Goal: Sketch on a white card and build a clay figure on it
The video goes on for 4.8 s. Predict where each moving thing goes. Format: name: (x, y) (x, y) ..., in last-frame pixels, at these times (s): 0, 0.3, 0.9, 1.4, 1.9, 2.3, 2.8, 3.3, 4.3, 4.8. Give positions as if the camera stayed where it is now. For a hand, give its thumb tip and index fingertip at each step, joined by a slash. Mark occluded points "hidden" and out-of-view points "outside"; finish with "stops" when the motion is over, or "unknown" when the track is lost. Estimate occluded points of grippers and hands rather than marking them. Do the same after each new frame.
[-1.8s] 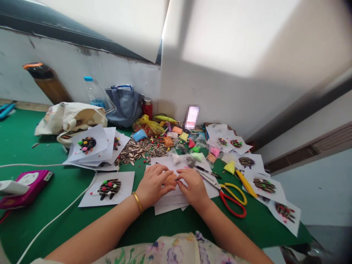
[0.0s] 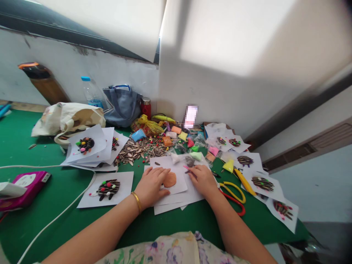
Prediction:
pink sculpting tool: (187, 169) (187, 170) (187, 169) (187, 167) (183, 174) (181, 174) (183, 179) hidden hidden hidden
left hand: (168, 191)/(171, 170) (168, 192)/(171, 171) (168, 191)/(171, 171) (168, 191)/(171, 171) (168, 191)/(171, 171) (168, 191)/(171, 171) (168, 191)/(171, 171) (168, 192)/(171, 171) (172, 191)/(172, 171) (162, 180)/(171, 173)
right hand: (190, 173)/(188, 169) (186, 171)/(186, 172) (191, 173)/(187, 168) (194, 169)/(194, 172) (188, 179)/(183, 173) (185, 178)/(181, 176) (189, 185)/(186, 185) (184, 172)/(181, 168) stops

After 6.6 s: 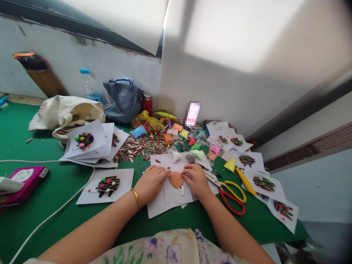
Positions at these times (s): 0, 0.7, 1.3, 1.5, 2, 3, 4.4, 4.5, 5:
left hand: (162, 178)/(172, 173) (163, 178)/(172, 173) (164, 178)/(172, 172) (164, 178)/(172, 172) (164, 178)/(172, 173) (164, 178)/(172, 173) (168, 185)/(173, 172) (170, 189)/(173, 171) (169, 192)/(171, 176)
right hand: (184, 174)/(181, 174) (191, 180)/(182, 174) (189, 181)/(181, 175) (191, 180)/(182, 173) (191, 180)/(182, 173) (192, 180)/(183, 175) (192, 180)/(184, 170) (191, 181)/(183, 173) (174, 169)/(172, 168)

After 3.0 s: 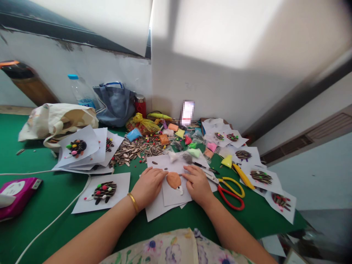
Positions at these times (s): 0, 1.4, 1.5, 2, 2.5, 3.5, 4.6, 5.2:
small gray clay piece: (166, 169) (166, 169) (166, 169) (166, 169) (175, 162) (182, 181) stops
left hand: (161, 180)/(169, 174) (166, 186)/(170, 173) (168, 191)/(170, 172) stops
right hand: (190, 180)/(181, 175) (190, 180)/(181, 171) (189, 180)/(180, 174) (171, 170)/(169, 169) (179, 163)/(174, 162) (185, 181)/(181, 180) (186, 184)/(180, 181) (188, 184)/(181, 179)

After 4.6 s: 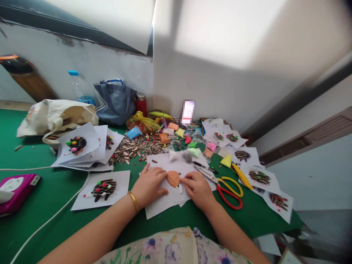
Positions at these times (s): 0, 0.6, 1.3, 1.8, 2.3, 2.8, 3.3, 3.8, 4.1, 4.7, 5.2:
left hand: (168, 191)/(169, 175) (167, 191)/(170, 175) (167, 192)/(169, 176) (167, 191)/(170, 176) (167, 191)/(169, 176) (168, 191)/(169, 176) (167, 191)/(169, 175) (164, 187)/(167, 169) stops
right hand: (185, 183)/(179, 179) (187, 183)/(180, 178) (189, 183)/(181, 179) (187, 184)/(180, 180) (187, 183)/(180, 178) (186, 182)/(181, 177) (183, 179)/(181, 179) (198, 171)/(196, 169) (182, 179)/(181, 178) (193, 170)/(191, 170) (199, 175)/(198, 177)

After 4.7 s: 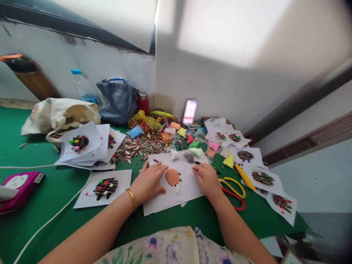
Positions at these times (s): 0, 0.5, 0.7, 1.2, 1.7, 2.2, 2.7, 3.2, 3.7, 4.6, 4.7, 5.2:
pink sculpting tool: (195, 172) (196, 172) (196, 170) (194, 171) (184, 173) (182, 175) (183, 178) (183, 177) (183, 178) (182, 178) (182, 181) (182, 184)
left hand: (164, 189)/(169, 168) (167, 192)/(169, 169) (165, 189)/(169, 169) (171, 196)/(170, 170) (165, 192)/(168, 170) (165, 193)/(168, 170) unknown
right hand: (194, 170)/(192, 170) (201, 175)/(200, 177) (202, 174)/(201, 175) (199, 172)/(198, 173) (189, 173)/(185, 173) (187, 175)/(184, 175) (187, 178)/(186, 179) (185, 179)/(185, 180) (186, 179)/(186, 181) (186, 180)/(185, 181) (186, 181)/(183, 181) (185, 185)/(183, 186)

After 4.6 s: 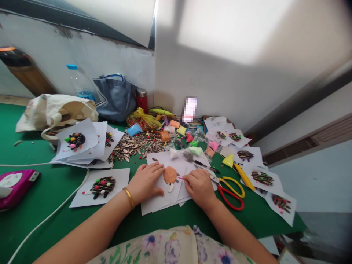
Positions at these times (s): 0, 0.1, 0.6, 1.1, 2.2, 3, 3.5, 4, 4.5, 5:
right hand: (185, 179)/(183, 180) (184, 180)/(182, 180) (184, 185)/(182, 185) (185, 184)/(182, 184) (191, 185)/(181, 178) (185, 184)/(183, 184) (186, 182)/(184, 183) stops

